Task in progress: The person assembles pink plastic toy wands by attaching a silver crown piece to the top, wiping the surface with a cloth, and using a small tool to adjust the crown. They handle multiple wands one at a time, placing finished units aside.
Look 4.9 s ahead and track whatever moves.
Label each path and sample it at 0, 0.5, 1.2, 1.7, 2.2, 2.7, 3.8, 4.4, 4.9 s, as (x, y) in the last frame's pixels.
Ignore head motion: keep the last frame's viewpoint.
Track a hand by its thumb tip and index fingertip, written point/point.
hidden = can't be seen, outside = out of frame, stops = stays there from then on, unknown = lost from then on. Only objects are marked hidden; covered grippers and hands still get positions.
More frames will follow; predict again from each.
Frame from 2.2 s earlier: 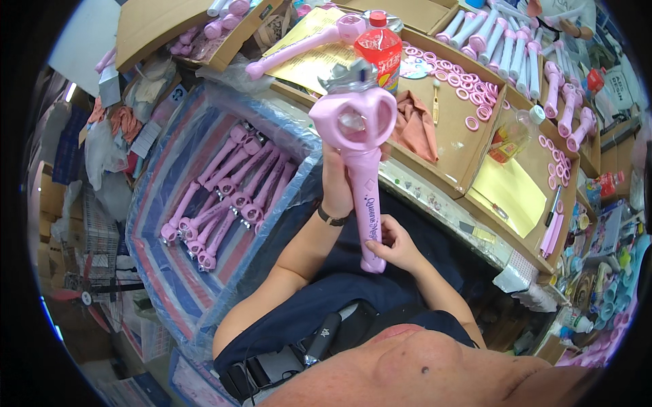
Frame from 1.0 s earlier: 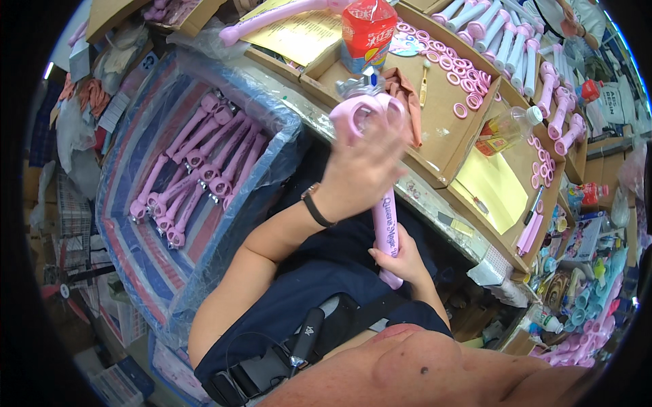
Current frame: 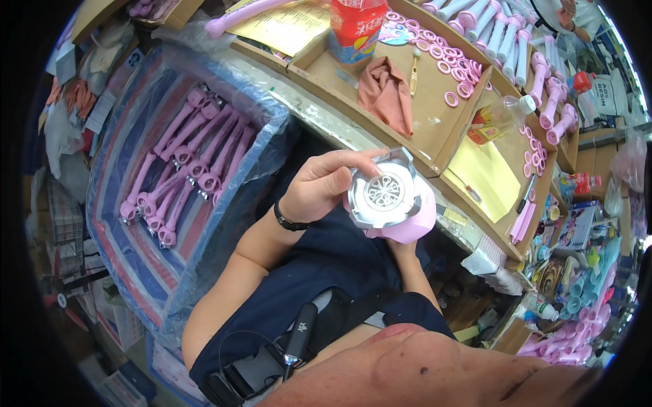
pink toy wand with silver crown: (395, 203) (374, 197) (439, 231) (441, 220) (379, 162) (305, 135) (312, 130) (331, 125) (348, 140)
left hand: (340, 174)/(373, 172) (323, 162)/(347, 165) (421, 278)/(455, 193) (424, 261)/(452, 200) (339, 154)/(356, 106) (249, 112)/(311, 78) (275, 109)/(313, 100) (340, 135)/(306, 98) (281, 95)/(327, 75)
right hand: (381, 222)/(397, 211) (381, 222)/(395, 210) (496, 239)/(467, 207) (484, 213)/(459, 209) (376, 220)/(418, 163) (370, 229)/(355, 219) (347, 228)/(346, 201) (350, 223)/(340, 204) (345, 232)/(348, 214)

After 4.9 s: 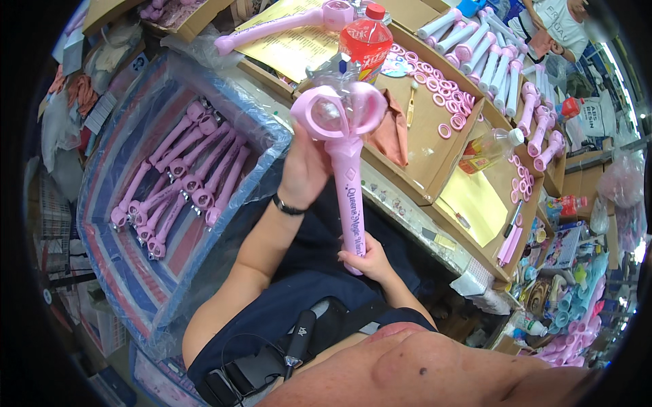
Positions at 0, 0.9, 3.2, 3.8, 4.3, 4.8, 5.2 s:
pink toy wand with silver crown: (347, 168) (360, 160) hidden hidden hidden hidden hidden
yellow label sheet: (474, 207) (474, 207) (474, 207) (474, 207) (476, 196) (547, 189) (410, 208)
clear bottle with yellow label and white cap: (488, 151) (488, 151) (488, 151) (499, 131) stops
left hand: (290, 122)/(333, 106) (365, 180)/(369, 156) unknown
right hand: (340, 255)/(342, 238) (366, 259)/(346, 248) (491, 188)/(504, 172) (489, 128)/(508, 123) (504, 210)/(509, 209) (530, 224)/(539, 213) (437, 259)/(441, 240)

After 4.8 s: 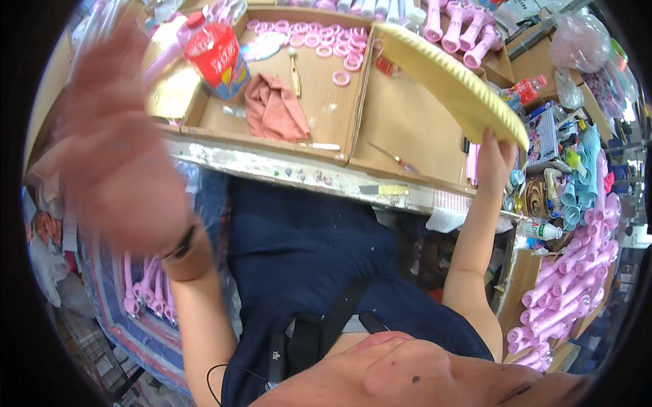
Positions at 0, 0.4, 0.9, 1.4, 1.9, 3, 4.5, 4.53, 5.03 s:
yellow label sheet: (453, 86) (309, 185) (267, 196) (269, 196) (289, 230) (337, 185) (401, 128) stops
clear bottle with yellow label and white cap: (387, 61) (387, 61) (387, 61) (387, 61) (387, 61) (387, 61) (402, 42) stops
small thin hand tool: (395, 159) (395, 159) (395, 159) (395, 159) (395, 159) (395, 159) (417, 150) (416, 151) (411, 175)
left hand: (131, 124)/(162, 28) (235, 205)/(249, 176) (239, 239)/(198, 199) (259, 218)/(242, 190) (281, 252)/(273, 239) (272, 168)/(268, 169) (385, 79)/(384, 71) (387, 80)/(386, 70) (401, 141)/(403, 96)
right hand: (482, 131)/(488, 114) (382, 215)/(377, 194) (338, 207)/(332, 174) (325, 212)/(318, 196) (338, 235)/(343, 223) (404, 147)/(400, 143) (425, 160)/(432, 161) (422, 163)/(430, 164) (392, 34)/(423, 21)

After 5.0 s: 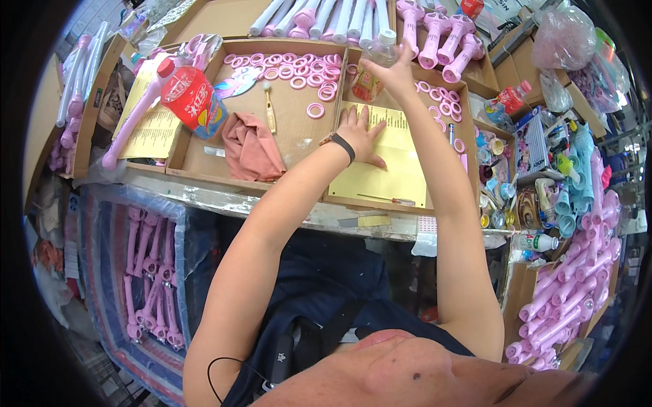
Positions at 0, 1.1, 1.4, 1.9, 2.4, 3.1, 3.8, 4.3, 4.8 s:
pink toy wand with silver crown: (190, 257) (190, 257) (190, 257) (200, 242) (196, 263) stops
clear bottle with yellow label and white cap: (374, 67) (439, 126) stops
salmon pink cloth: (252, 148) (252, 148) (252, 148) (252, 148) (263, 142) (305, 159) (282, 145) (288, 145) (291, 146)
red-labelled bottle with red cap: (193, 99) (193, 99) (193, 99) (193, 99) (193, 99) (193, 99) (209, 85) (225, 88) (251, 75)
left hand: (382, 167)/(382, 120) (159, 265)/(153, 260) (206, 306)/(205, 310) (200, 241)/(208, 244) (160, 247)/(164, 243) (240, 185)/(256, 164) (225, 100)/(198, 69) (231, 108)/(255, 94) (265, 99)/(287, 83)
right hand: (364, 59)/(396, 40) (449, 112)/(467, 105) (473, 121)/(500, 119) (170, 291)/(161, 289) (271, 145)/(288, 137) (338, 117)/(318, 102) (277, 129)/(269, 117) (282, 126)/(276, 114) (316, 102)/(294, 94)

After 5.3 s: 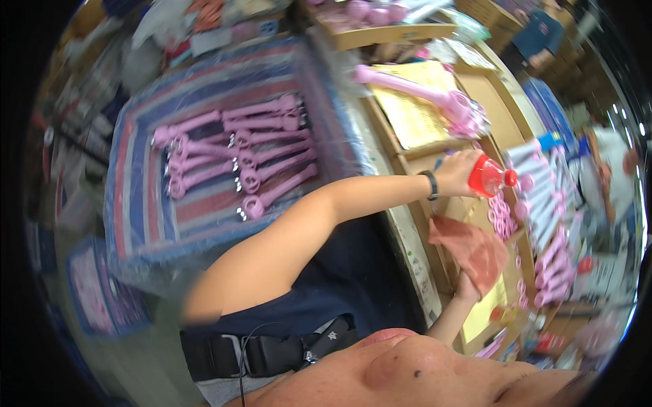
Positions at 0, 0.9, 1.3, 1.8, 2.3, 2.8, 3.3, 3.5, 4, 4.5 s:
pink toy wand with silver crown: (277, 191) (278, 198) (268, 189) (306, 140) (462, 276) (439, 275) (437, 286) (451, 283) (454, 241) (398, 229)
salmon pink cloth: (473, 250) (474, 257) (463, 252) (460, 247) (463, 256) (431, 274) (429, 283) (447, 275) (374, 297) (369, 312)
red-labelled bottle with red cap: (477, 175) (462, 155) stops
left hand: (480, 196)/(483, 158) (304, 178)/(301, 183) (264, 172)/(273, 185) (310, 250)/(303, 206) (393, 310)/(418, 284) (364, 316)/(376, 300) (363, 314)/(377, 301) (373, 267)/(385, 266) (391, 245)/(403, 233) (405, 215)/(417, 191)
right hand: (487, 253)/(492, 240) (486, 252)/(489, 244) (481, 248)/(481, 239) (483, 253)/(482, 239) (491, 268)/(477, 245) (453, 258)/(450, 249) (452, 274)/(450, 257) (465, 269)/(463, 245) (367, 286)/(377, 291) (364, 316)/(371, 308)

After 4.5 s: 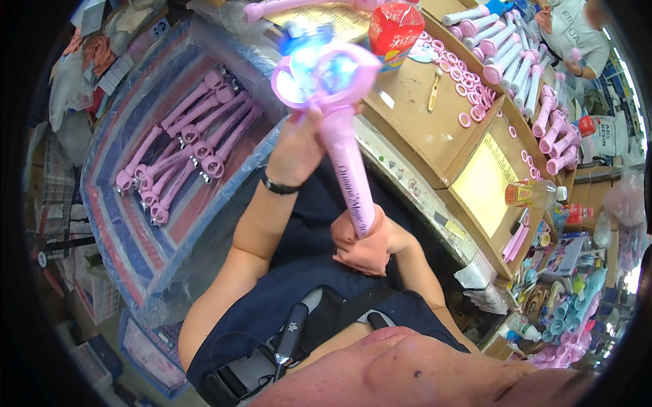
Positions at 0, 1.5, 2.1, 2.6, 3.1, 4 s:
pink toy wand with silver crown: (339, 137) (294, 133) (296, 134) (296, 127) (349, 179) (359, 195)
salmon pink cloth: (361, 242) (389, 215) (349, 230) (366, 217) (399, 195) (425, 157)
left hand: (330, 116)/(344, 87) (235, 108)/(279, 90) (237, 100)/(292, 86) (246, 96)/(294, 88) (365, 188)/(354, 151) (366, 211)/(364, 171)
right hand: (353, 250)/(360, 237) (367, 195)/(359, 191) (356, 212)/(347, 190) (356, 194)/(368, 184) (392, 150)/(403, 136) (423, 149)/(391, 126)

